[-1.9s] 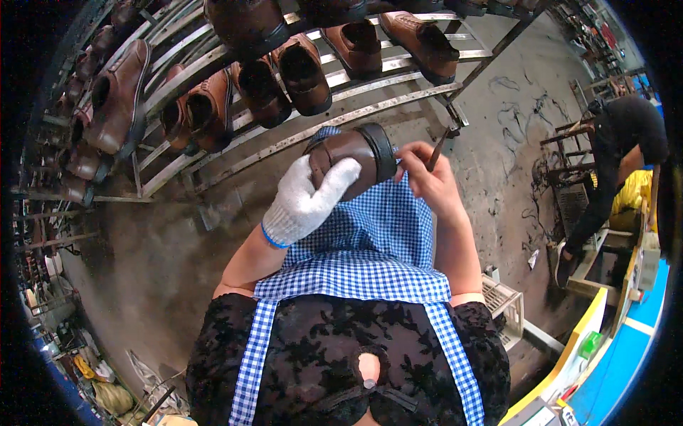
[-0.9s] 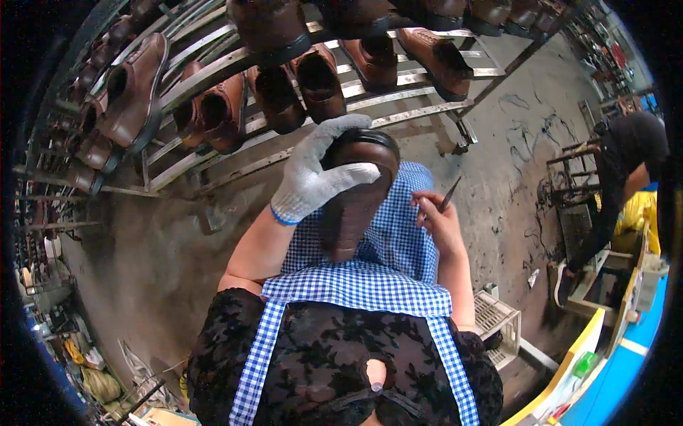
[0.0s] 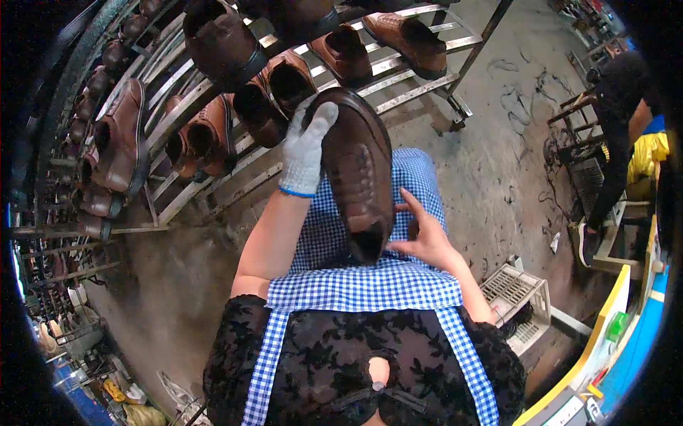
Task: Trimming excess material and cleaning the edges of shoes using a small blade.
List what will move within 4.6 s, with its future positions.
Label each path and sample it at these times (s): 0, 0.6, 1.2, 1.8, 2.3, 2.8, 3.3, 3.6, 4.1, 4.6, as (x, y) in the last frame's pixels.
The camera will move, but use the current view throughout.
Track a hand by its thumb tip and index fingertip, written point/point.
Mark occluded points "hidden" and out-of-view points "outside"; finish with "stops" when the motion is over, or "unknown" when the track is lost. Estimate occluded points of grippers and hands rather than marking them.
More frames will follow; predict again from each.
brown leather shoe: (355, 174) (430, 173) (416, 161) (208, 134) (156, 101) stops
brown leather shoe: (222, 43) (222, 43) (222, 43) (222, 43) (222, 43) (228, 94) (353, 172) (345, 173) (349, 177) (349, 184)
small pointed metal blade: (476, 203) (492, 218) (503, 183) (359, 174) (394, 160) (395, 171) (443, 170) (416, 227) (447, 195) (457, 185)
left hand: (327, 111)/(325, 98) (403, 141)/(384, 106) (331, 131)/(345, 128) (209, 230)/(196, 192) (211, 169)/(166, 171) (357, 124)/(320, 124) (353, 171)/(363, 151) (378, 197)/(373, 167) (378, 197)/(373, 172) (382, 197)/(377, 179)
right hand: (393, 243)/(403, 192) (459, 232)/(477, 195) (484, 197)/(478, 174) (327, 206)/(312, 139) (358, 181)/(347, 163) (352, 199)/(373, 123) (385, 196)/(390, 129) (392, 186)/(389, 167) (390, 172)/(395, 167) (396, 175)/(402, 170)

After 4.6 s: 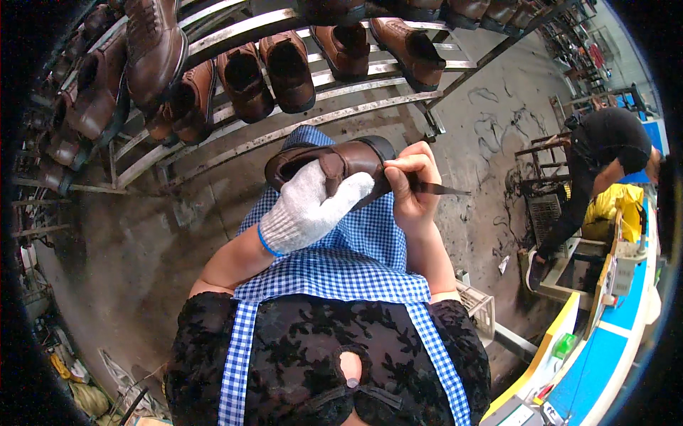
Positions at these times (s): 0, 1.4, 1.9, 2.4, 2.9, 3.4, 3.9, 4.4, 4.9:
brown leather shoe: (331, 170) (352, 144) (331, 133) (316, 135) (308, 135) (347, 154) (362, 153) (371, 178) (355, 159)
small pointed metal blade: (439, 190) (453, 168) (417, 156) (380, 146) (374, 142) (420, 147) hidden hidden hidden
left hand: (364, 189)/(361, 171) (350, 148)/(362, 140) (354, 150)/(361, 143) (347, 153)/(352, 142) (339, 152)/(341, 142) (361, 167)/(368, 153) (369, 250)/(363, 227) (374, 142)/(354, 99) (373, 124)/(354, 82)
right hand: (381, 170)/(388, 166) (402, 163)/(417, 140) (397, 184)/(403, 159) (386, 184)/(389, 155) (378, 181)/(378, 151) (401, 169)/(406, 143) (398, 215)/(393, 177) (386, 212)/(368, 201) (376, 226)/(384, 190)

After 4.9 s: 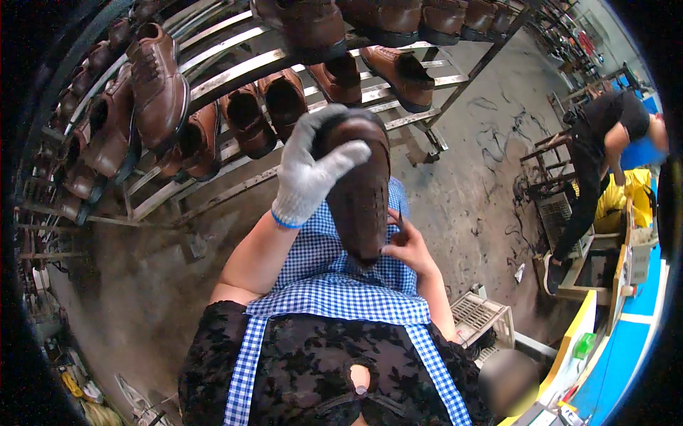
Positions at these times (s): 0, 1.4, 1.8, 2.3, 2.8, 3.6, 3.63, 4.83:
brown leather shoe: (355, 186) (388, 184) (386, 192) (359, 203) (349, 207) (338, 205) (339, 206) (241, 117)
small pointed metal blade: hidden (467, 182) (456, 171) (426, 208) (392, 247) (373, 253) (376, 253) (355, 154)
left hand: (364, 154)/(343, 116) (303, 144)/(325, 153) (346, 206)/(344, 158) (353, 192)/(360, 185) (371, 231)/(372, 205) (365, 247)/(374, 221) (368, 246)/(375, 221) (252, 219)/(214, 182)
right hand: (382, 249)/(388, 213) (464, 196)/(438, 199) (416, 214)/(429, 167) (397, 237)/(409, 205) (404, 228)/(396, 215) (393, 230)/(395, 222) (394, 231)/(397, 222) (315, 177)/(314, 146)

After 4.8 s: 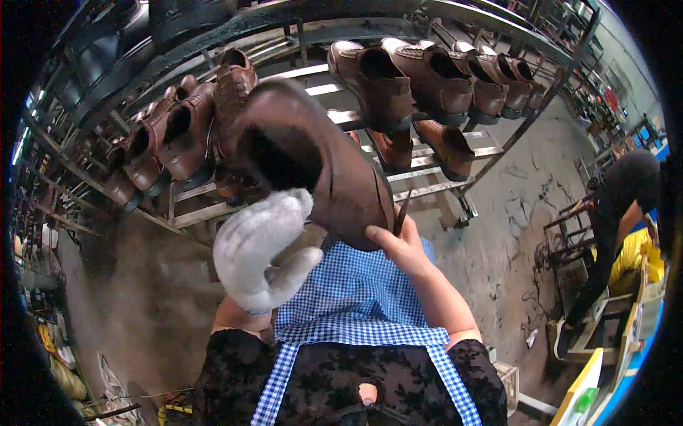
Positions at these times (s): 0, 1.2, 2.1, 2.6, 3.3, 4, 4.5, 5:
brown leather shoe: (315, 165) (301, 110) stops
brown leather shoe: (374, 83) (446, 221) (429, 249) (424, 237) (414, 261) (388, 292) (388, 290) (387, 285)
small pointed metal blade: (402, 213) (497, 254) (507, 237) (463, 260) (446, 278) (419, 302) (438, 297) (421, 266)
left hand: (329, 251)/(307, 215) (454, 236)/(463, 204) (430, 255)/(437, 240) (422, 322)/(436, 304) (414, 236)/(402, 199) (418, 289)/(431, 258) (409, 292)/(425, 259) (406, 280)/(414, 243)
right hand: (367, 228)/(368, 201) (432, 258)/(485, 201) (484, 240)/(479, 232) (456, 282)/(432, 267) (430, 288)/(413, 287) (447, 290)/(442, 281) (439, 292)/(444, 277) (441, 296)/(430, 272)

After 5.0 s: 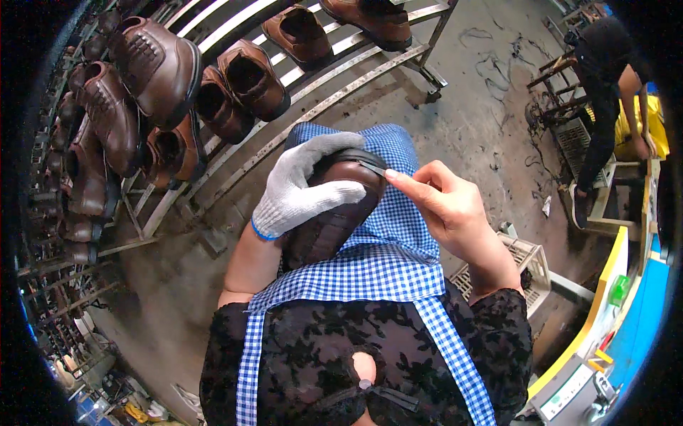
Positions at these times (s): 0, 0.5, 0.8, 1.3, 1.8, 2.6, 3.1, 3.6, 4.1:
brown leather shoe: (336, 211) (332, 208) (333, 208) (335, 212) (340, 214) (366, 92) (284, 2) (215, 3) (215, 3)
brown leather shoe: outside outside outside outside outside outside outside outside (339, 81)
small pointed metal blade: (376, 169) (384, 174) (375, 168) (382, 175) (378, 159) hidden hidden outside (407, 131)
left hand: (360, 195)/(356, 143) (352, 192)/(346, 144) (352, 188)/(347, 140) (356, 195)/(353, 145) (363, 201)/(361, 153) (261, 48)/(288, 32) (270, 74)/(272, 44) (287, 91)/(302, 77) (291, 49)/(303, 44)
right hand: (418, 199)/(387, 176) (428, 200)/(399, 182) (416, 198)/(388, 174) (424, 200)/(397, 180) (411, 191)/(390, 167) (409, 198)/(421, 136) (334, 67)/(345, 33) outside (406, 171)/(412, 165)

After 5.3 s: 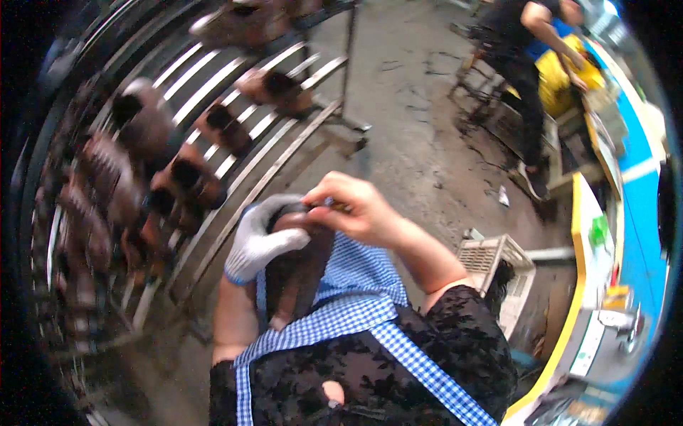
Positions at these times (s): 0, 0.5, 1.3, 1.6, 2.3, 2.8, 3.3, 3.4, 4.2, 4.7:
brown leather shoe: (297, 266) (347, 215) (364, 222) (361, 222) (358, 215) (346, 233) (347, 230) (350, 230) (355, 233) (337, 234)
small pointed metal blade: (326, 202) (574, 253) (618, 255) (617, 240) (564, 192) (464, 136) hidden hidden hidden hidden
long flat metal strip: hidden hidden (602, 240) (602, 232) (528, 198) (401, 158) (400, 175) (402, 175) (604, 241) hidden
left hand: (304, 240)/(303, 205) (341, 162)/(342, 151) (370, 179)/(370, 165) (368, 182)/(366, 166) (372, 169)/(366, 154) (363, 186)/(352, 169) (366, 186)/(355, 170) (369, 188)/(357, 171) (363, 186)/(361, 169) (348, 189)/(334, 167)
right hand: (313, 216)/(308, 202) (575, 234)/(571, 226) (610, 242)/(607, 245) (609, 235)/(605, 238) (590, 212)/(585, 204) (440, 140)/(429, 141) (428, 190)/(425, 179) (431, 189)/(428, 181) (611, 248)/(610, 254) (439, 194)/(431, 173)

